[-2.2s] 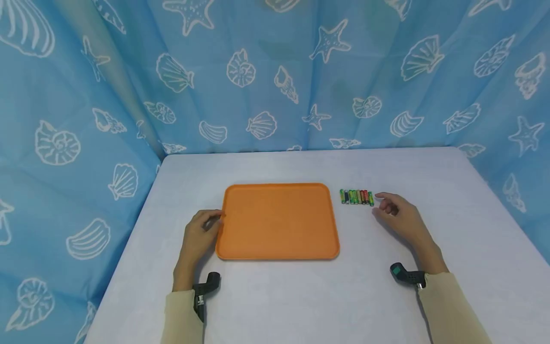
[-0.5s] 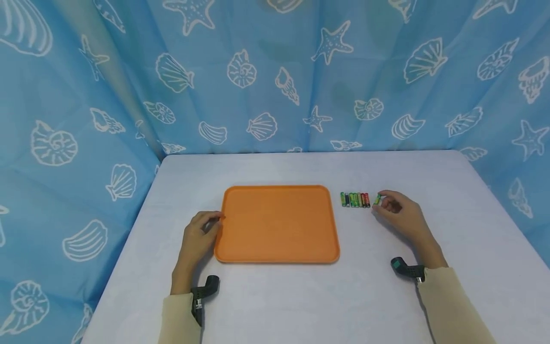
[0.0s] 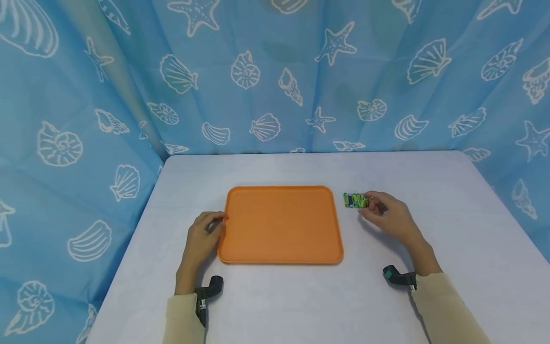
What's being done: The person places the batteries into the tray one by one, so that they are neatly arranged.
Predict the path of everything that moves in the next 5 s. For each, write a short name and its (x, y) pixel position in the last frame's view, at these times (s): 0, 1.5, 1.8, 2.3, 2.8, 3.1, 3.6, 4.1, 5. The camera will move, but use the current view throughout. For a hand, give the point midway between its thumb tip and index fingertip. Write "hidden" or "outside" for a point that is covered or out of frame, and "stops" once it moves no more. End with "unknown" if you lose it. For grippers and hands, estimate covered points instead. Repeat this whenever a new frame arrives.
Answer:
bright green battery: (363, 202) (297, 201) (285, 201) (263, 203) (250, 206) (243, 205) (232, 202) (232, 205) (233, 209)
right hand: (363, 203) (299, 202) (287, 202) (267, 204) (253, 205) (247, 206) (238, 207) (238, 209) (240, 204)

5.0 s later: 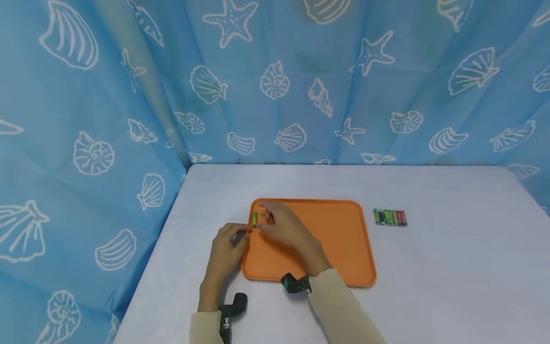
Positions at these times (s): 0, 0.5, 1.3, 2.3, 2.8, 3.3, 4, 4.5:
red and black battery: (404, 218) (404, 218) (404, 218) (404, 218) (404, 218) (404, 218) (411, 214) (388, 212)
right hand: (264, 216) (295, 207) (340, 224) (404, 213) (408, 218) (405, 218) (406, 213) (387, 212)

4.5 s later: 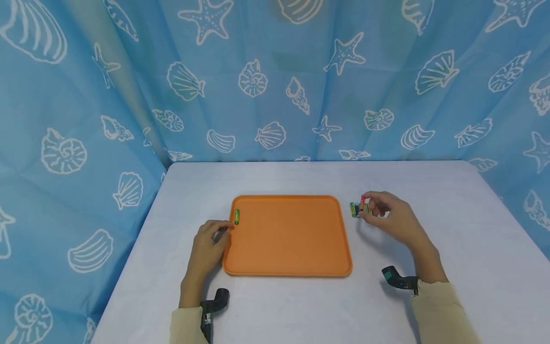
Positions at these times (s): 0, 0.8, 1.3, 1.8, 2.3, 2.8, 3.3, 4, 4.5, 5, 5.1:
red and black battery: (362, 204) (332, 206) (314, 208) (297, 210) (279, 212) (267, 214) (251, 217) (245, 213) stops
right hand: (362, 205) (334, 207) (316, 209) (300, 210) (283, 212) (270, 215) (255, 217) (249, 213) stops

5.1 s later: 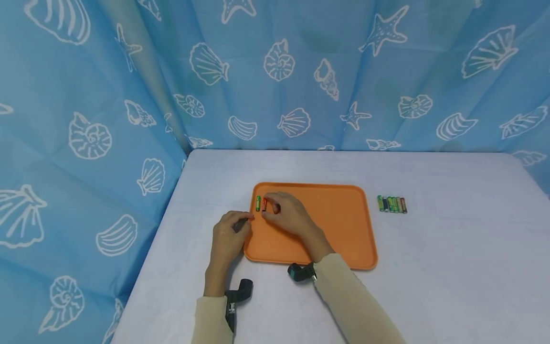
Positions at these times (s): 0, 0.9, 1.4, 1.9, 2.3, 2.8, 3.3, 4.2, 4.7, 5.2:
dark red battery: (404, 204) (404, 204) (404, 204) (404, 204) (404, 204) (404, 204) (404, 204) (406, 212) (410, 209) (393, 199)
right hand: (268, 204) (267, 204) (282, 199) (328, 195) (366, 194) (392, 192) (409, 203) (404, 211) (407, 208) (391, 198)

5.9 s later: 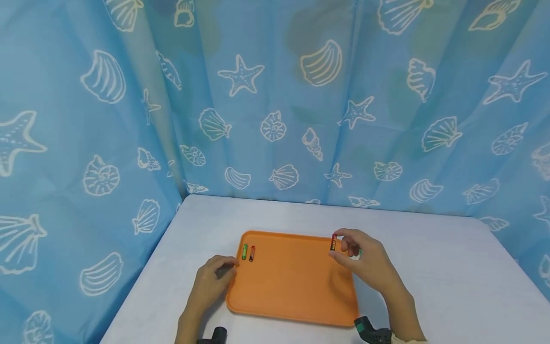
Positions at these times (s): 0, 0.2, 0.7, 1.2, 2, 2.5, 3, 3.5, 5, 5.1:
dark red battery: (333, 243) (320, 243) (290, 243) (265, 246) (259, 252) (258, 253) (265, 255) stops
right hand: (334, 242) (321, 242) (292, 242) (270, 246) (262, 251) (263, 249) (283, 242) (306, 249) (378, 259) (380, 259)

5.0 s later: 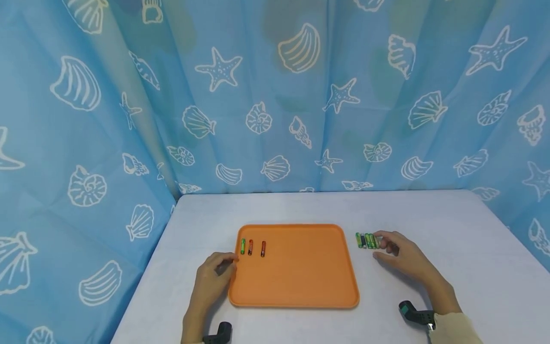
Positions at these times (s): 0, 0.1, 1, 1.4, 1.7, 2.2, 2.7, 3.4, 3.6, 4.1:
pale green battery: (377, 242) (377, 242) (381, 241) (375, 236) (362, 234) (337, 235) (319, 238) (286, 240) (278, 241) (262, 242)
right hand: (374, 241) (375, 241) (379, 238) (373, 235) (361, 233) (337, 235) (320, 237) (288, 241) (281, 240) (266, 243)

